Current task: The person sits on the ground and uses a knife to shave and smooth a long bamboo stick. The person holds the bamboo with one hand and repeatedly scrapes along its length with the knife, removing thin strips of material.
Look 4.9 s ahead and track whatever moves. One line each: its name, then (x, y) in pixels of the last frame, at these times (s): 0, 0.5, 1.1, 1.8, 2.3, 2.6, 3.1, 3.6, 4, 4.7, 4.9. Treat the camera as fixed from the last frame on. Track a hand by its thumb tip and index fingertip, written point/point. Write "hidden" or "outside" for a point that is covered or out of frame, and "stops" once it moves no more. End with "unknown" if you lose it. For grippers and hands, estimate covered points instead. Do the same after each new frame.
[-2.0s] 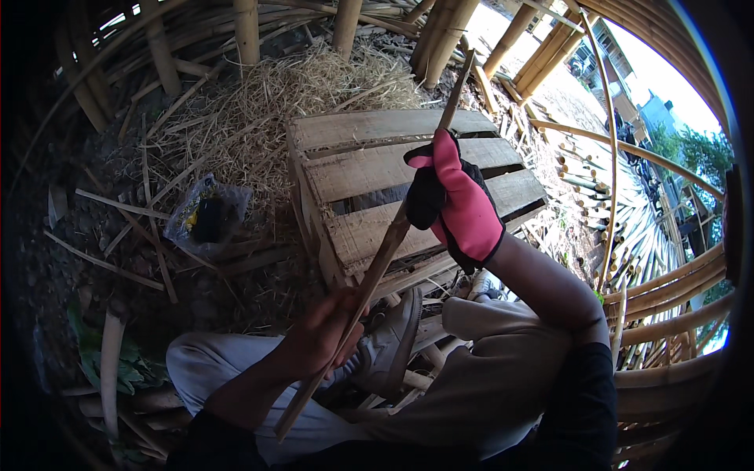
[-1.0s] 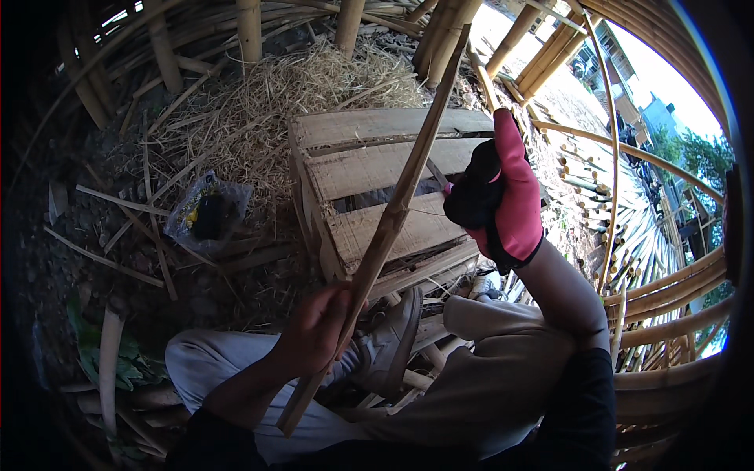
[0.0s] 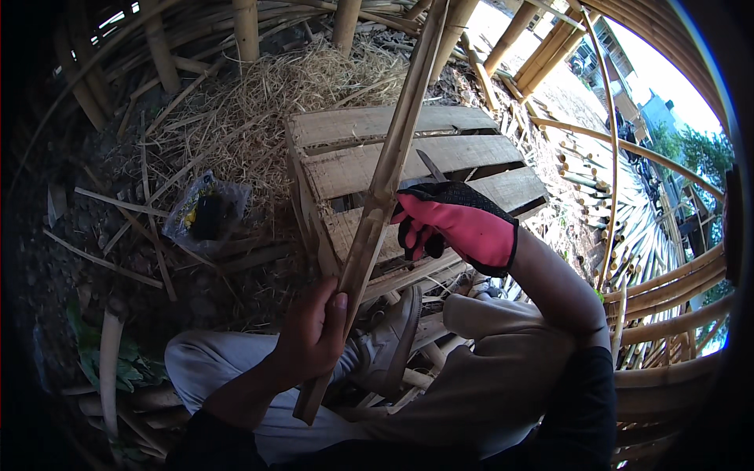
long split bamboo stick: (378, 206) (383, 210) (404, 225) (425, 249) (359, 197) (367, 201) (367, 218) (362, 219) (368, 220) (377, 216) (376, 219)
pink-handled knife: (443, 180) (444, 180) (440, 179) (448, 185) (451, 186) (450, 187) (448, 181) (437, 142) (401, 182) (416, 182) (409, 181)
left hand: (343, 297)/(345, 298) (348, 299)/(352, 292) (342, 304)/(365, 322) (357, 324)/(380, 348) (331, 265)/(345, 275) (328, 274)/(339, 281) (322, 287)/(332, 293) (321, 283)/(333, 292) (322, 286)/(335, 299) (312, 294)/(324, 307) (311, 293)/(321, 306)
right hand: (405, 193)/(395, 225) (404, 208)/(405, 215) (396, 233)/(439, 216) (418, 288)/(460, 245) (425, 223)/(434, 201) (437, 203)/(457, 201) (447, 199)/(456, 206) (447, 164)/(448, 173) (415, 191)/(407, 191) (422, 192)/(424, 194) (415, 185)/(422, 201)

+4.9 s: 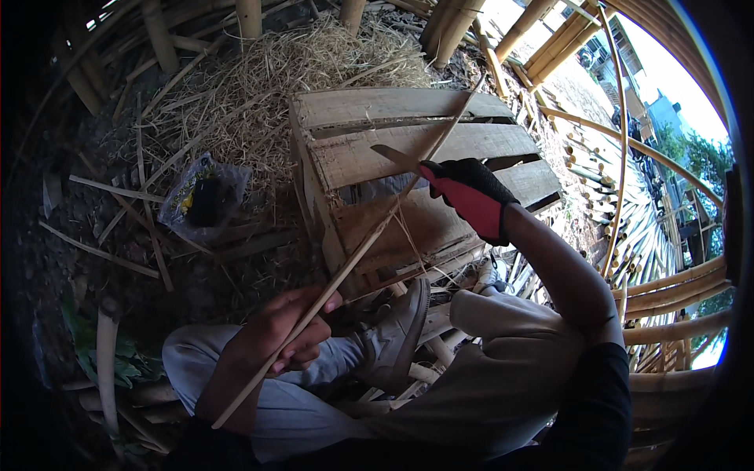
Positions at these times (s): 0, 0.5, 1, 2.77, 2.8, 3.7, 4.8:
long split bamboo stick: (390, 213) (384, 219) (389, 216) (376, 224) (377, 220) (376, 220) (382, 218)
pink-handled knife: (424, 170) (429, 157) (416, 168) (399, 209) (397, 201) stops
left hand: (316, 293)/(328, 309) (317, 288)/(328, 306) (321, 292)/(333, 302) (321, 283)/(333, 295) (319, 283)/(331, 296) (326, 281)/(336, 293) (315, 302)/(341, 323)
right hand: (431, 175)/(437, 191) (426, 170)/(435, 198) (411, 189)/(420, 211) (428, 180)/(424, 210) (430, 175)/(425, 205) (411, 208)/(414, 244) (411, 212)/(421, 213)

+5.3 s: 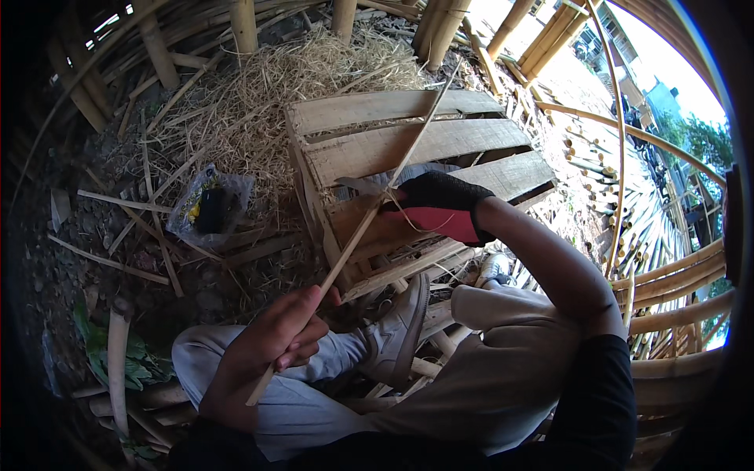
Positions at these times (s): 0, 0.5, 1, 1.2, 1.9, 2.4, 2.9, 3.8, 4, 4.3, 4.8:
long split bamboo stick: (373, 211) (389, 202) (392, 209) (398, 212) (387, 200) (381, 204) (390, 203) (379, 208) (380, 211) (380, 213) (378, 239)
pink-handled knife: (395, 194) (405, 184) (413, 201) (418, 205) (408, 183) (400, 190) (445, 160) (397, 202) (399, 200) (398, 199) (392, 230)
left hand: (311, 286)/(335, 310) (332, 278)/(338, 311) (323, 297)/(346, 306) (323, 282)/(345, 305) (313, 276)/(330, 300) (310, 277)/(328, 302) (309, 286)/(325, 313) (311, 298)/(319, 310) (311, 298)/(319, 310) (317, 297)/(326, 310) (330, 286)/(343, 313)
right hand: (391, 212)/(402, 214) (412, 189)/(420, 211) (426, 227)/(437, 245) (434, 226)/(433, 240) (422, 195)/(425, 201) (407, 200)/(415, 195) (435, 172)/(446, 173) (414, 194)/(422, 222) (408, 192)/(414, 223) (403, 196)/(412, 234) (405, 236)/(412, 263)

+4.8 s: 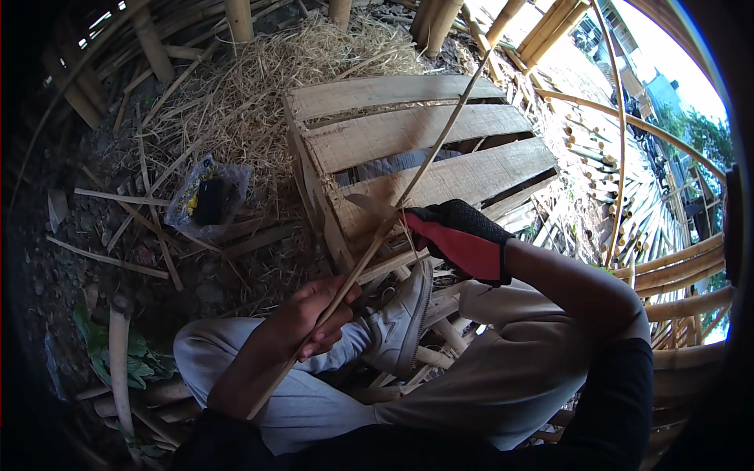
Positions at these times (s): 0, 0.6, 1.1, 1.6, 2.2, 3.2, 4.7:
long split bamboo stick: (386, 225) (389, 225) (382, 225) (378, 227) (378, 226) (377, 238) (365, 218)
pink-handled knife: (401, 215) (402, 220) (397, 217) (392, 213) (391, 209) hidden (467, 168)
left hand: (338, 274)/(351, 302) (347, 277)/(356, 303) (346, 280)/(350, 306) (342, 276)/(351, 303) (349, 281)/(357, 303) (348, 282)/(353, 307) (318, 266)/(326, 295)
right hand: (414, 222)/(420, 250) (410, 229)/(426, 212) (403, 232)/(412, 227) (411, 231)/(411, 226) (401, 217)/(407, 208) (404, 220)/(408, 214) (469, 154)/(467, 172)

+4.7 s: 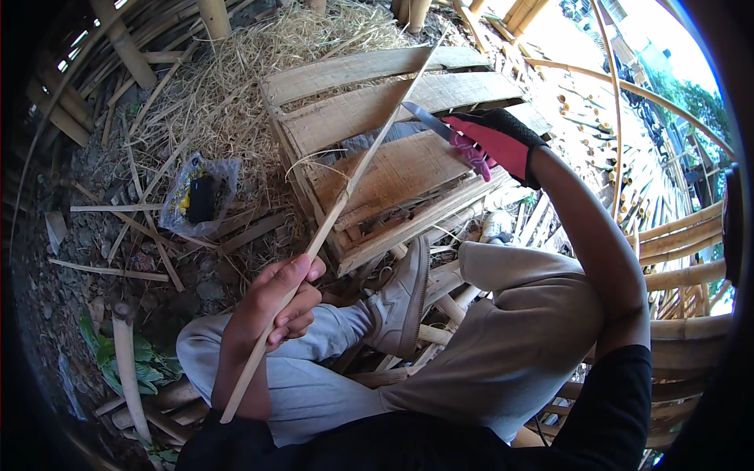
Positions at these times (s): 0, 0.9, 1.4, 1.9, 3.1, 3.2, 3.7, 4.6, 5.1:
pink-handled knife: (454, 137) (449, 147) (449, 147) (449, 147) (449, 147) (449, 147) (449, 147) (446, 142) (446, 122)
left hand: (301, 251)/(313, 281) (312, 256)/(322, 283) (325, 258)/(328, 286) (330, 270)/(341, 280) (337, 269)/(342, 287) (338, 270)/(342, 287) (338, 270)/(344, 284) (316, 250)/(330, 275) (316, 248)/(331, 276)
right hand: (453, 122)/(455, 142) (353, 210)/(359, 176) (347, 216)/(371, 185) (335, 230)/(357, 200) (366, 206)/(367, 192) (365, 208)/(367, 193) (361, 204)/(362, 190) (443, 156)/(455, 150) (444, 139)/(452, 140)

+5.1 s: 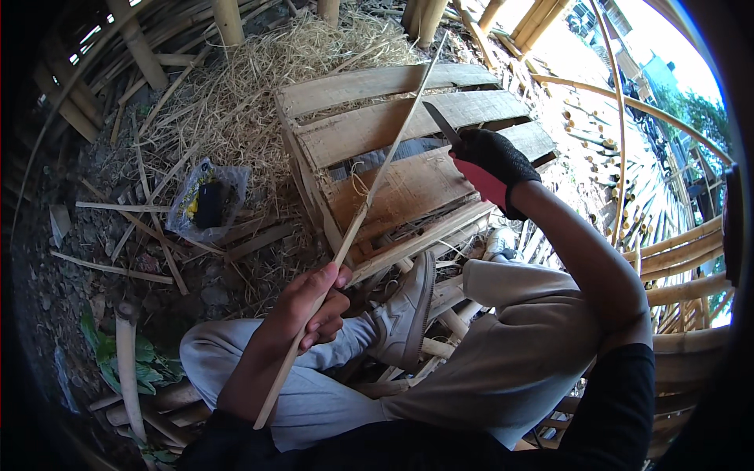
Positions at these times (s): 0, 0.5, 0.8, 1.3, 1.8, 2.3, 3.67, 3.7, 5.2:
long split bamboo stick: (363, 211) (365, 216) (357, 216) (352, 215) (358, 214) (357, 221) (350, 191) (353, 188) (551, 112)
pink-handled knife: (456, 140) (405, 184) (380, 200) (378, 197) (373, 197) (370, 202) (454, 155) (453, 159) (553, 125)
slatted wooden crate: (403, 158) (403, 158) (403, 158) (403, 158) (403, 158) (403, 158) (403, 158) (403, 158) (438, 139)
left hand: (328, 259)/(341, 287) (331, 260)/(346, 290) (315, 261)/(338, 291) (314, 262)/(338, 293) (328, 266)/(342, 291) (344, 299)/(341, 292) (327, 278)/(326, 266) (326, 276)/(324, 264) (578, 111)/(557, 105)
right hand: (453, 156)/(461, 158) (393, 196)/(403, 212) (381, 191)/(398, 223) (392, 204)/(406, 205) (386, 212)/(400, 206) (388, 216)/(397, 213) (430, 185)/(445, 171) (436, 190)/(447, 171) (551, 117)/(544, 110)

